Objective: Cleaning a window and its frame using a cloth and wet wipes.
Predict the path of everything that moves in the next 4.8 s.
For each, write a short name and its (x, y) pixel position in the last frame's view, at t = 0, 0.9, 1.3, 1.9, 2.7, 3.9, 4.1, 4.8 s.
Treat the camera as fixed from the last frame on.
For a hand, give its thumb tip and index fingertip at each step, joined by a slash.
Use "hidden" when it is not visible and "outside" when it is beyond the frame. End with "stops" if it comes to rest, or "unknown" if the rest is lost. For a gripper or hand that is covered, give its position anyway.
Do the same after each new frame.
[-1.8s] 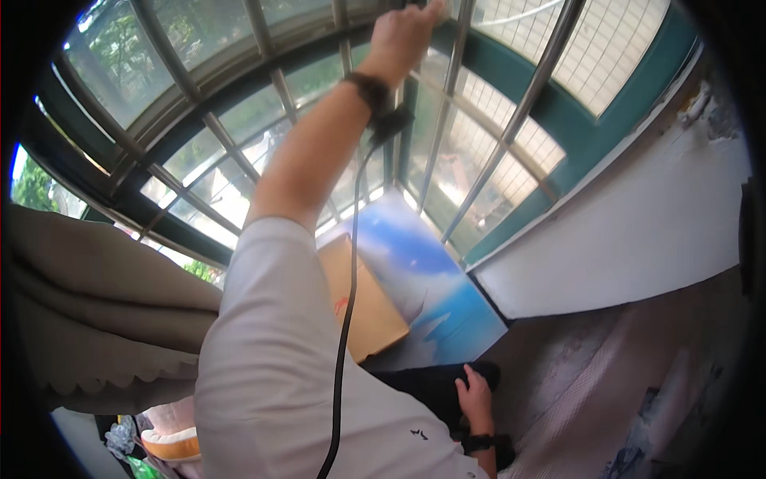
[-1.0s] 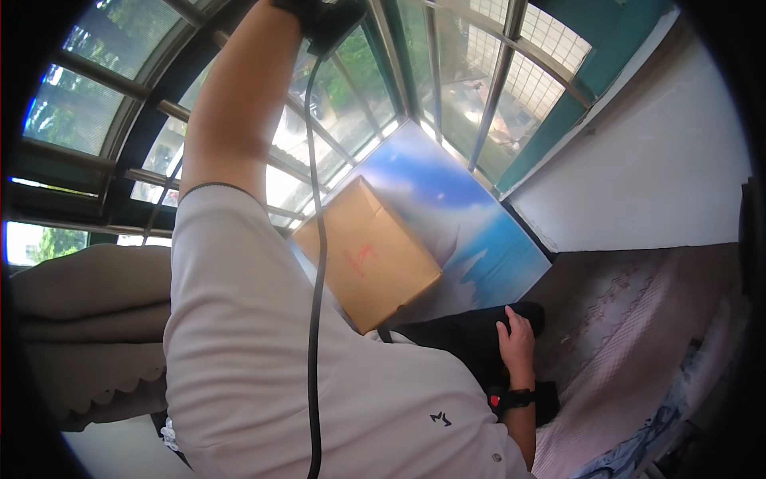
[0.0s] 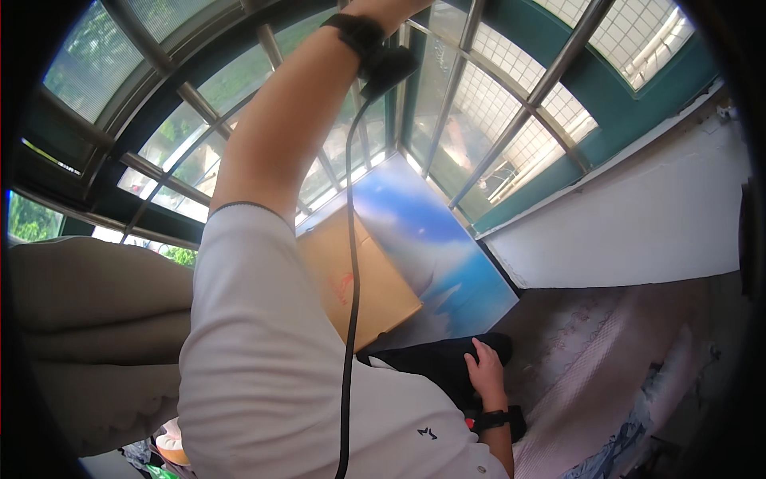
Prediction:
crumpled white wet wipe: hidden (405, 182) (398, 154) (394, 154) (401, 151) (408, 151) (400, 155) (400, 152)
left hand: outside (407, 184)/(399, 181) (399, 161)/(393, 154) (395, 159)/(394, 156) (405, 164)/(400, 153) (410, 165)/(409, 155) (401, 166)/(401, 155) (401, 160)/(397, 156)
right hand: (469, 356)/(477, 341) (484, 364)/(494, 350) (491, 369)/(499, 355) (494, 362)/(500, 350) (501, 350)/(503, 342) (500, 346)/(502, 339) stops

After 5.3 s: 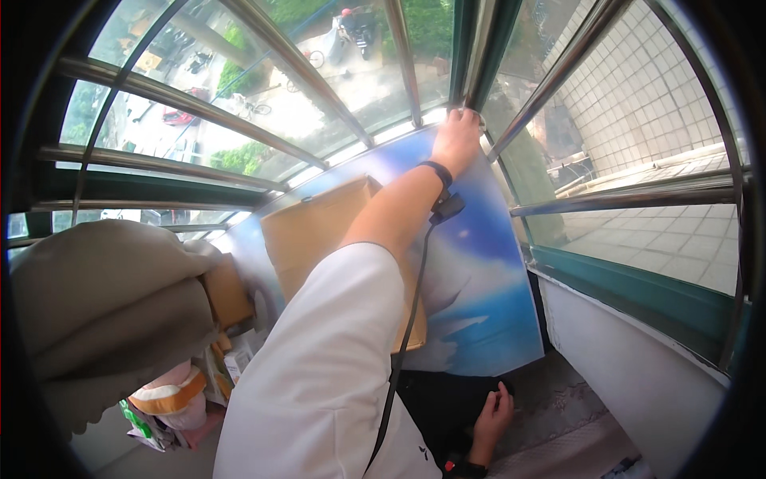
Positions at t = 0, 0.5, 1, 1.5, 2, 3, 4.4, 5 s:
crumpled white wet wipe: (476, 121) (474, 115) (472, 120) (483, 136) (484, 140) (452, 117) (465, 139) (473, 127)
left hand: (478, 134)/(474, 122) (476, 126)/(473, 123) (472, 128)/(474, 122) (481, 140)/(483, 136) (480, 142)/(483, 139) (453, 112)/(455, 111) (468, 138)/(464, 135) (476, 124)/(472, 114)
right hand: (492, 395)/(499, 385) (491, 395)/(499, 385) (488, 395)/(497, 385) (488, 395)/(496, 386) (485, 397)/(494, 388) (486, 399)/(495, 389) (477, 398)/(488, 388) (478, 397)/(487, 387)

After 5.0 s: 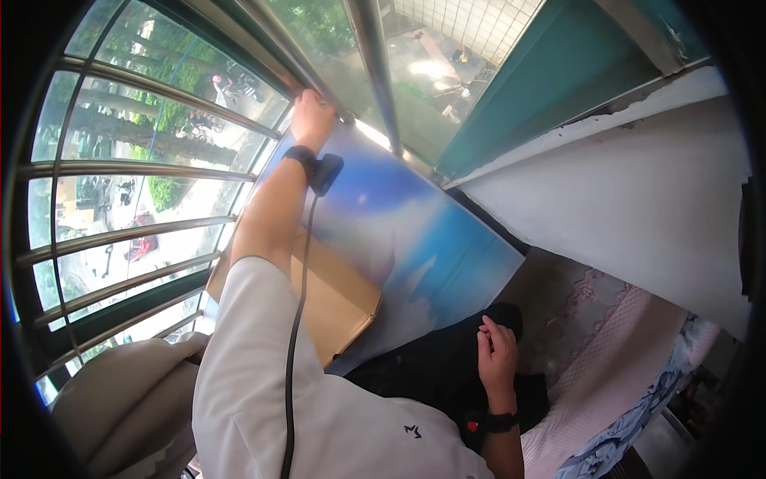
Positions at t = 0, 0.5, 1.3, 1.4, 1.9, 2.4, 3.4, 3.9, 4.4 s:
crumpled white wet wipe: (328, 107) (338, 113) (355, 125) (355, 124) (366, 123) (377, 122) (351, 122) (371, 130) (356, 128)
left hand: (327, 102)/(321, 96) (337, 116)/(339, 109) (357, 144)/(355, 128) (359, 143)/(355, 124) (372, 136)/(369, 134) (367, 131)/(366, 125) (367, 130)/(354, 114) (368, 133)/(358, 126) (371, 138)/(355, 114)

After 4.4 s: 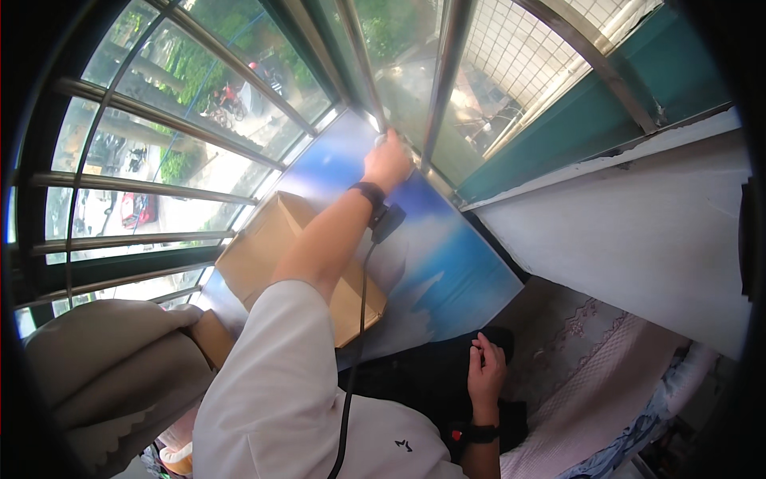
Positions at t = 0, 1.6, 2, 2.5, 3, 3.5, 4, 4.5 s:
crumpled white wet wipe: (389, 141) (402, 168) (390, 164) (390, 159) (404, 173) (430, 269) (359, 206) (383, 189)
left hand: (401, 154)/(391, 128) (400, 173)/(404, 170) (389, 163)/(397, 163) (385, 158)/(385, 148) (400, 185)/(405, 178) (426, 265)/(435, 259) (357, 212)/(367, 204) (378, 193)/(386, 180)
right hand: (474, 351)/(480, 336) (472, 351)/(479, 338) (474, 351)/(480, 338) (474, 353)/(481, 339) (472, 351)/(480, 337) (491, 381)/(499, 369) (427, 329)/(440, 305) (438, 340)/(452, 317)

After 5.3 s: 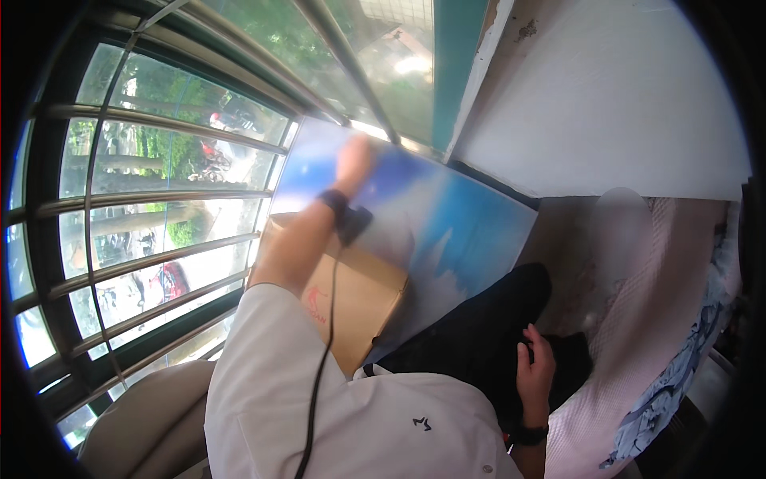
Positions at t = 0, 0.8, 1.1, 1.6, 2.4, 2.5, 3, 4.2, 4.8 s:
crumpled white wet wipe: (363, 141) (398, 192) (487, 255) (617, 294) (683, 365) (677, 383) outside outside outside
left hand: (375, 150)/(373, 146) (395, 194)/(404, 186) (489, 253)/(496, 250) (615, 303)/(615, 293) (684, 363)/(684, 365) (681, 379)/(680, 380) outside outside outside
right hand: (525, 347)/(533, 326) (539, 351)/(550, 336) (564, 336)/(576, 323) (584, 393)/(588, 383) outside/(438, 478) outside outside outside outside

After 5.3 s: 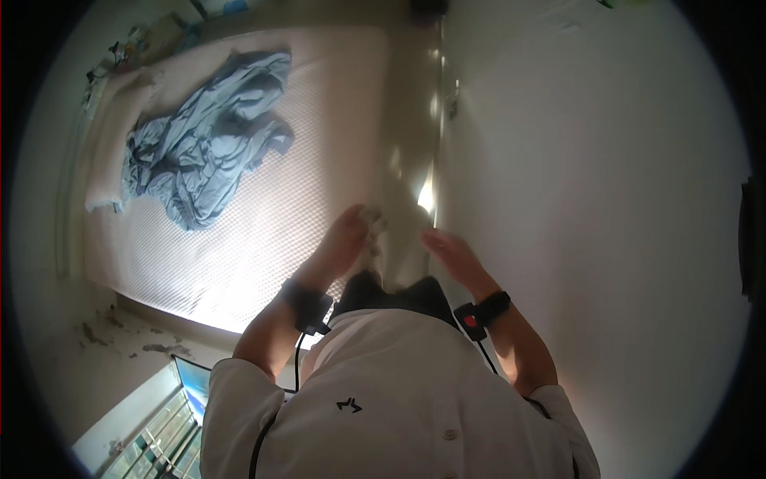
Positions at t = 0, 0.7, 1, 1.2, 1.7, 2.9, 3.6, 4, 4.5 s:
crumpled white wet wipe: (372, 228) (364, 154) (361, 91) (360, 67) (338, 18) hidden hidden hidden hidden
left hand: (370, 227)/(376, 209) (363, 157)/(362, 147) (362, 90)/(363, 83) (361, 70)/(358, 64) (340, 15)/(331, 20) (321, 18)/(318, 27) (342, 115)/(338, 121) (358, 154)/(355, 158) (343, 274)/(340, 270)
right hand: (428, 241)/(427, 232) (395, 120)/(393, 120) (381, 96)/(375, 93) (377, 66)/(370, 65) (346, 15)/(339, 22) (381, 18)/(380, 22) (352, 58)/(352, 64) (363, 89)/(362, 94) (351, 169)/(347, 173)

